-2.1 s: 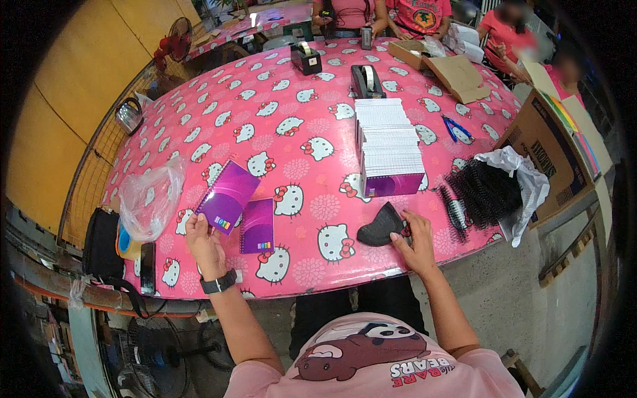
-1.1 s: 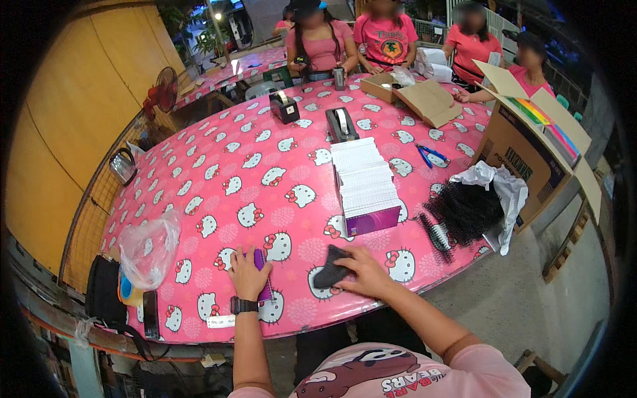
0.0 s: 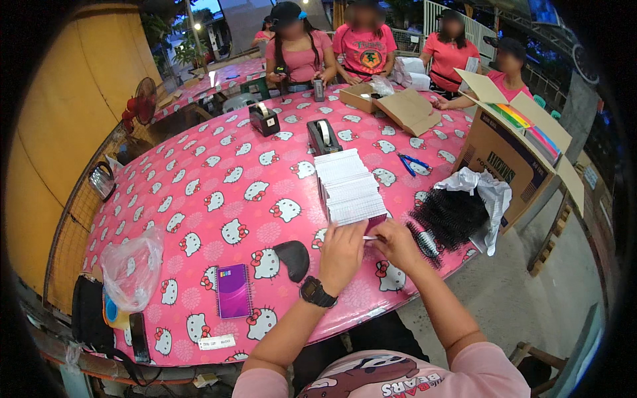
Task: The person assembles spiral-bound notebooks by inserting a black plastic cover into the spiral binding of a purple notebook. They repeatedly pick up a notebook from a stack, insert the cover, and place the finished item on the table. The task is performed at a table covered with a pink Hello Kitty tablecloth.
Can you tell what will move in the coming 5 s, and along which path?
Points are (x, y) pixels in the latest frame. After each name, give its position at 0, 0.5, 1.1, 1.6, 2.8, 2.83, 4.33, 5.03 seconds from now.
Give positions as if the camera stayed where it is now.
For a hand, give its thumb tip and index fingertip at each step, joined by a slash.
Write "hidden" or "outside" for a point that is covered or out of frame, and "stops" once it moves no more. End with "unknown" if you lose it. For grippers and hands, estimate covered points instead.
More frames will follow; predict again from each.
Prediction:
purple spiral notebook: (364, 240) (372, 265) (360, 261) (361, 261) (360, 263) (360, 262) (359, 280) (358, 278)
curved black pad: (294, 259) (294, 259) (294, 259) (294, 259) (294, 259) (294, 259) (399, 239) (388, 263)
black spiral coil: hidden hidden (414, 243) (424, 225) (403, 262) (403, 262) (412, 281) (401, 291)
left hand: (361, 244)/(366, 227) (369, 267)/(377, 256) (367, 264)/(378, 254) (368, 261)/(376, 253) (370, 263)/(367, 257) (370, 263)/(367, 257) (387, 282)/(385, 274) (378, 285)/(373, 276)
right hand: (374, 242)/(373, 233) (388, 265)/(389, 258) (409, 235)/(417, 233) (425, 219)/(424, 207) (388, 269)/(385, 256) (388, 269)/(383, 255) (410, 225)/(403, 216) (383, 283)/(383, 257)

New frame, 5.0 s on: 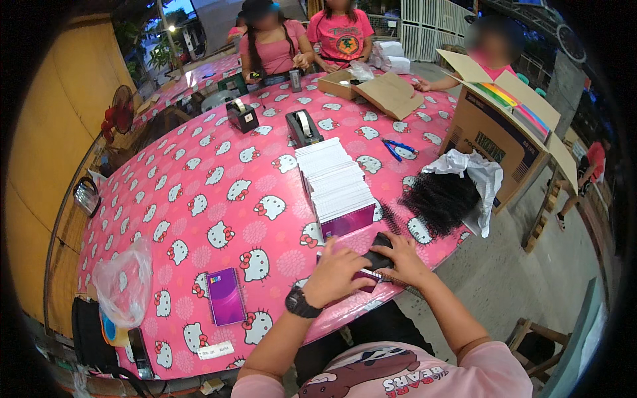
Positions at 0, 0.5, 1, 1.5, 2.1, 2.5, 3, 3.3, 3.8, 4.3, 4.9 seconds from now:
purple spiral notebook: (350, 272) (346, 276) (338, 274) (345, 277) (344, 279) (347, 277) (343, 279) (341, 303) (344, 303) (338, 297) (339, 303)
curved black pad: (380, 254) (386, 267) (374, 264) (367, 269) (354, 259) (347, 262) (367, 242) (368, 250) stops
black spiral coil: (396, 282) (392, 284) (378, 288) (375, 287) (348, 276) (350, 276) (341, 269) (340, 285) (342, 287) stops
left hand: (372, 278)/(366, 268) (354, 280)/(346, 272) (341, 274)/(309, 234) (338, 276)/(327, 264) (338, 277)/(326, 264) (338, 276)/(327, 262) (332, 282)/(325, 273) (329, 289)/(323, 282) (321, 289)/(317, 279) (318, 291)/(314, 283) (322, 292)/(319, 285)
right hand: (376, 274)/(374, 247) (387, 275)/(374, 268) (383, 277)/(366, 265) (377, 276)/(360, 267) (355, 270)/(349, 261) (352, 271)/(345, 256) (375, 274)/(353, 256) (334, 297)/(328, 276) (338, 293)/(331, 279) (332, 291)/(326, 276) (328, 295)/(327, 281)

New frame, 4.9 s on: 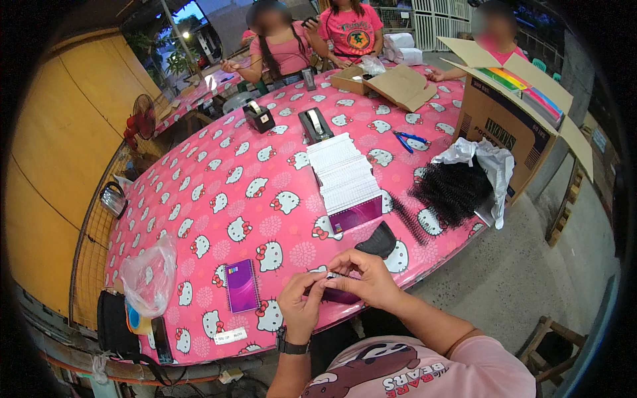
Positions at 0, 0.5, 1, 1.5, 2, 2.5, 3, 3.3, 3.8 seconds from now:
purple spiral notebook: (338, 291) (337, 302) (318, 299) (184, 294) (212, 276) (231, 284) (238, 288) stops
black spiral coil: (339, 278) (335, 282) (320, 285) (176, 282) (201, 266) (247, 283) stops
left hand: (324, 280)/(321, 273) (320, 281)/(318, 276) (316, 287)/(311, 276) (157, 302)/(160, 299) (194, 290)/(191, 285) (251, 281)/(223, 271) (261, 279)/(239, 259) (259, 273)/(236, 262) (256, 274)/(233, 264)
right hand: (329, 282)/(329, 269) (324, 284)/(328, 272) (322, 294)/(319, 274) (381, 258)/(379, 247) (365, 274)/(363, 267) (359, 281)/(354, 275) (379, 258)/(374, 247) (391, 253)/(380, 244) (375, 263)/(372, 242)

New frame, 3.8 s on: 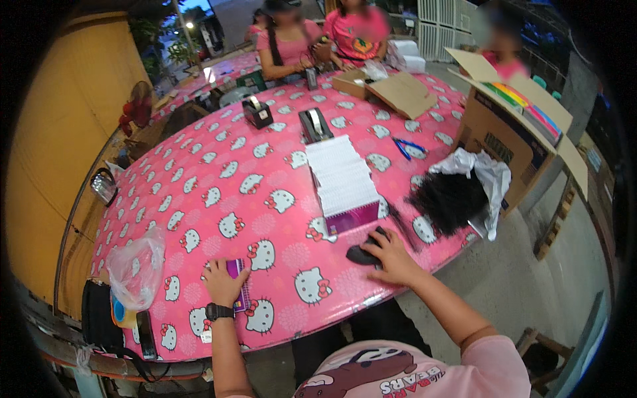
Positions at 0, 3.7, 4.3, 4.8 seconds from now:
purple spiral notebook: (352, 218) (352, 218) (349, 252) (342, 250)
curved black pad: (367, 250) (391, 176) stops
right hand: (368, 268)/(366, 246) (578, 254)/(582, 229) (360, 260)/(362, 235) (354, 252)/(360, 240)

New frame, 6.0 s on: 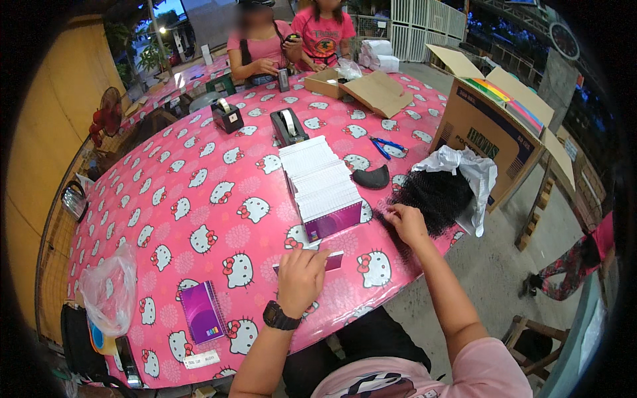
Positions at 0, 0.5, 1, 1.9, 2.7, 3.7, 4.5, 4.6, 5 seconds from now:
purple spiral notebook: (312, 263) (312, 265) (314, 269) (311, 273) (318, 274) (326, 277) (326, 276) (327, 275) (332, 279)
curved black pad: (372, 177) (372, 177) (372, 177) (372, 177) (374, 158) (364, 263) (351, 266) (350, 267) (346, 261)
black spiral coil: (394, 227) (381, 261) (372, 262) (374, 275) (375, 283) (374, 285) (365, 284) (365, 283) (351, 281)
left hand: (323, 263)/(328, 252) (331, 266)/(327, 258) (331, 269)/(327, 263) (340, 277)/(342, 264) (347, 283)/(350, 270) (338, 283)/(325, 274) (325, 279)/(300, 248) (326, 279)/(304, 253) (326, 280)/(308, 267)
right hand: (387, 215)/(391, 209) (360, 251)/(357, 239) (355, 263)/(346, 254) (372, 201)/(361, 187) (367, 165)/(374, 155) (371, 272)/(352, 267) (358, 269)/(340, 259) (353, 271)/(339, 261) (346, 268)/(338, 263)

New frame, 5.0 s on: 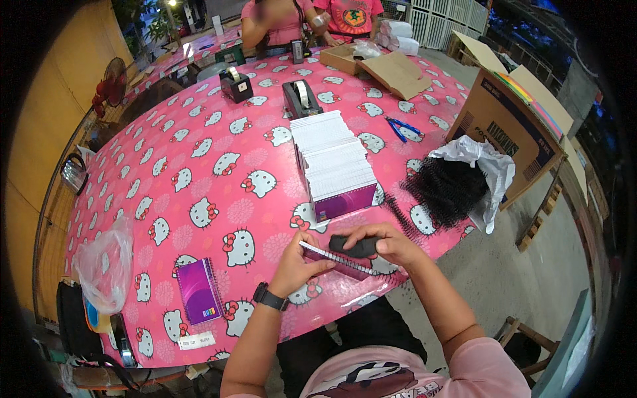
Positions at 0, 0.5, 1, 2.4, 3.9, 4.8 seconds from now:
purple spiral notebook: (337, 263) (336, 262) (340, 260) (218, 280) (198, 291) (198, 291)
purple notebook: (344, 203) (344, 203) (344, 203) (344, 203) (332, 256) (339, 239)
curved black pad: (354, 246) (340, 247) (365, 235) (356, 243) (357, 234) (378, 166)
black spiral coil: (356, 266) (341, 262) (342, 250) (203, 262) (216, 286) (216, 286)
left hand: (332, 264)/(313, 248) (333, 266)/(314, 248) (331, 257)/(315, 242) (192, 290)/(177, 277) (303, 256)/(296, 238) (321, 235)/(318, 225)
right hand: (354, 253)/(345, 246) (345, 252)/(334, 244) (358, 240)/(360, 219) (364, 255)/(369, 223) (349, 259)/(352, 238) (382, 173)/(381, 169)

